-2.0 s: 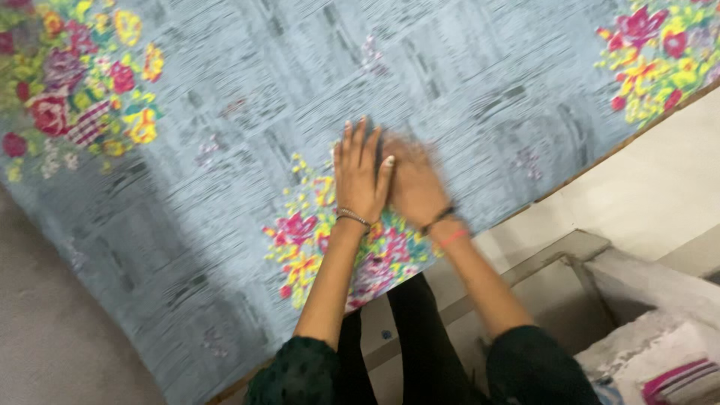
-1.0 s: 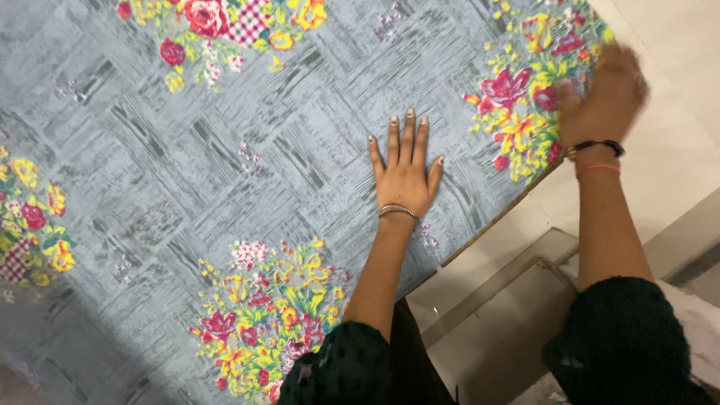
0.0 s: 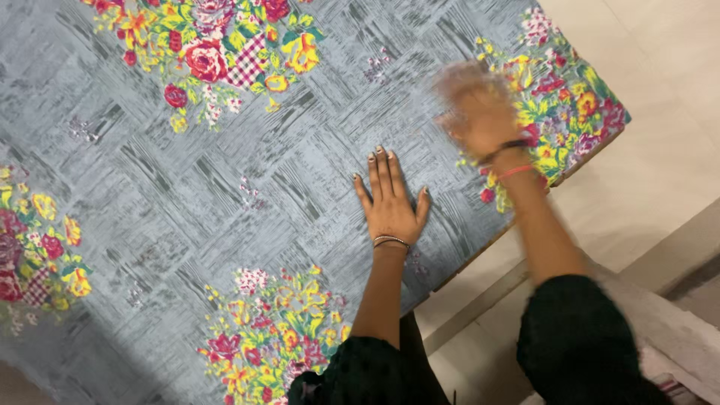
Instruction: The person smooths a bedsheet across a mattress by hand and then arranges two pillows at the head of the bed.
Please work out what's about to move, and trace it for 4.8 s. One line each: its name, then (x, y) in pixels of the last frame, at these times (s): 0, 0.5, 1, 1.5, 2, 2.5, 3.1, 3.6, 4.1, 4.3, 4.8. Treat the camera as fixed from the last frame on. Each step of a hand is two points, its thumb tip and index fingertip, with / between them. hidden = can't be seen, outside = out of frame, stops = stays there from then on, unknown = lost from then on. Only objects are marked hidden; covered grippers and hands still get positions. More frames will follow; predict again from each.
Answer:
left hand: (425, 190)/(387, 156) (422, 189)/(386, 154) (421, 188)/(386, 155) (421, 186)/(385, 154) (345, 268)/(316, 239) (225, 385)/(191, 370) outside outside outside outside outside/(136, 402)
right hand: (438, 122)/(443, 78) (409, 183)/(400, 152) (476, 160)/(483, 147) (544, 113)/(559, 78) (405, 223)/(409, 185) (332, 290)/(345, 264) (260, 346)/(257, 331) outside/(189, 394) outside outside (207, 362)/(187, 333)

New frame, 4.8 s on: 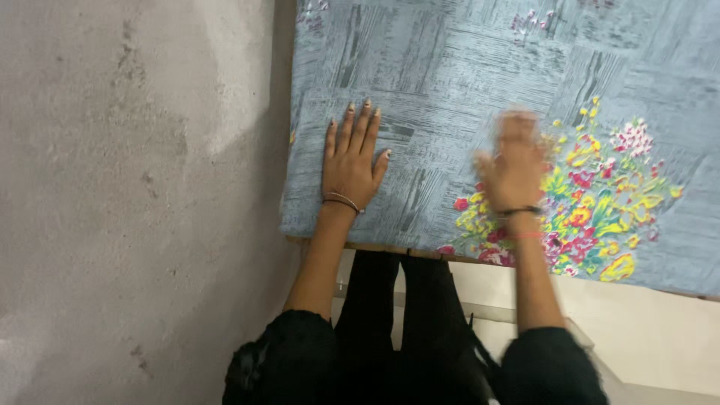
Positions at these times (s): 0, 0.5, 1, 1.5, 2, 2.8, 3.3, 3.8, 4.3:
left hand: (386, 150)/(376, 110) (439, 162)/(437, 119) (608, 196)/(625, 157) outside outside outside outside (694, 133)/(710, 79) (515, 100)/(516, 46)
right hand: (476, 156)/(507, 112) (494, 174)/(519, 134) (578, 199)/(596, 163) (713, 193)/outside outside outside outside (695, 129)/outside (536, 105)/(570, 68)

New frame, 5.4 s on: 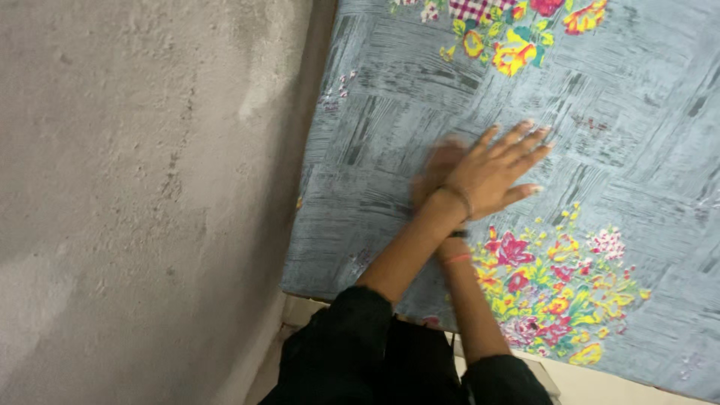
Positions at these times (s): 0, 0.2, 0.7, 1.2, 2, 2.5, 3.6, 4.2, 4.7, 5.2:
left hand: (523, 181)/(538, 141) (475, 128)/(483, 80) (369, 91)/(344, 56) (409, 79)/(390, 31) (448, 84)/(450, 33) (559, 123)/(557, 75) outside outside outside outside
right hand: (440, 175)/(462, 149) (392, 202)/(392, 171) (406, 91)/(430, 51) (346, 88)/(342, 52) (488, 117)/(518, 74) (552, 146)/(584, 107) outside outside outside outside

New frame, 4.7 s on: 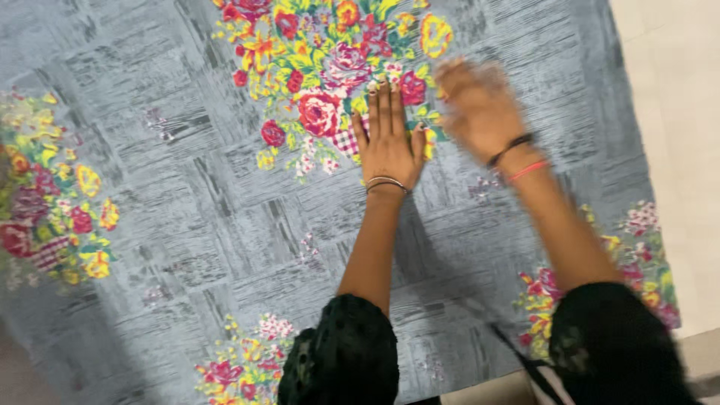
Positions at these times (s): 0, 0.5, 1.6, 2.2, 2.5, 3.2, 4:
left hand: (419, 126)/(392, 86) (419, 127)/(390, 87) (248, 194)/(212, 168) (209, 224)/(177, 196) (138, 264)/(104, 239) (36, 298)/outside (16, 303)/outside
right hand: (441, 128)/(442, 82) (456, 107)/(464, 63) (387, 109)/(404, 74) (304, 146)/(325, 114) (155, 238)/(137, 206) (102, 231)/(100, 203) (43, 220)/(39, 193)

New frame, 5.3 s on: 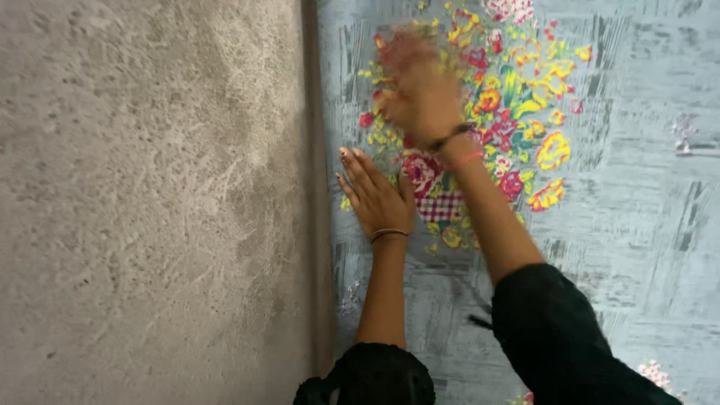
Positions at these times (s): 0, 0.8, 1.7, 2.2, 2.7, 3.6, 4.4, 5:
left hand: (403, 168)/(353, 149) (397, 173)/(371, 145) outside outside outside outside (640, 154)/(627, 113) (535, 181)/(500, 159)
right hand: (387, 110)/(392, 68) (656, 135)/(719, 107) outside outside outside outside outside (642, 84)/(699, 46)

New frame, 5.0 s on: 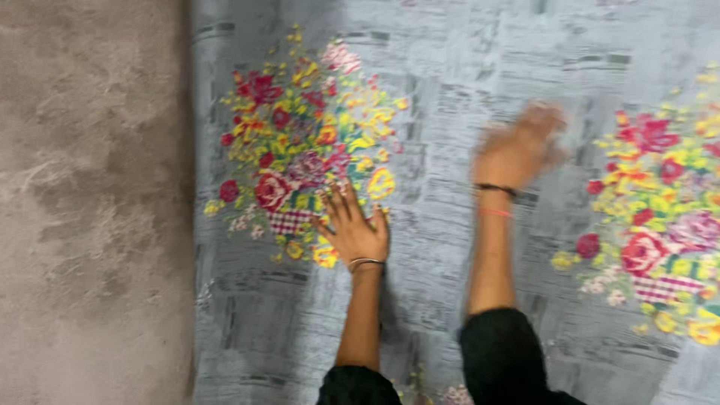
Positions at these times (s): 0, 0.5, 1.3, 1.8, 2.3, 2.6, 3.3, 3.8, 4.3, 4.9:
left hand: (376, 209)/(345, 185) (370, 205)/(338, 178) (226, 131)/(205, 101) (229, 133)/(206, 105) (231, 134)/(201, 106) (230, 133)/(191, 106) (250, 154)/(239, 124) (264, 298)/(262, 264) (264, 392)/(256, 361) outside
right hand: (468, 137)/(508, 111) (425, 118)/(452, 89) (408, 21)/outside (226, 59)/(225, 31) unknown

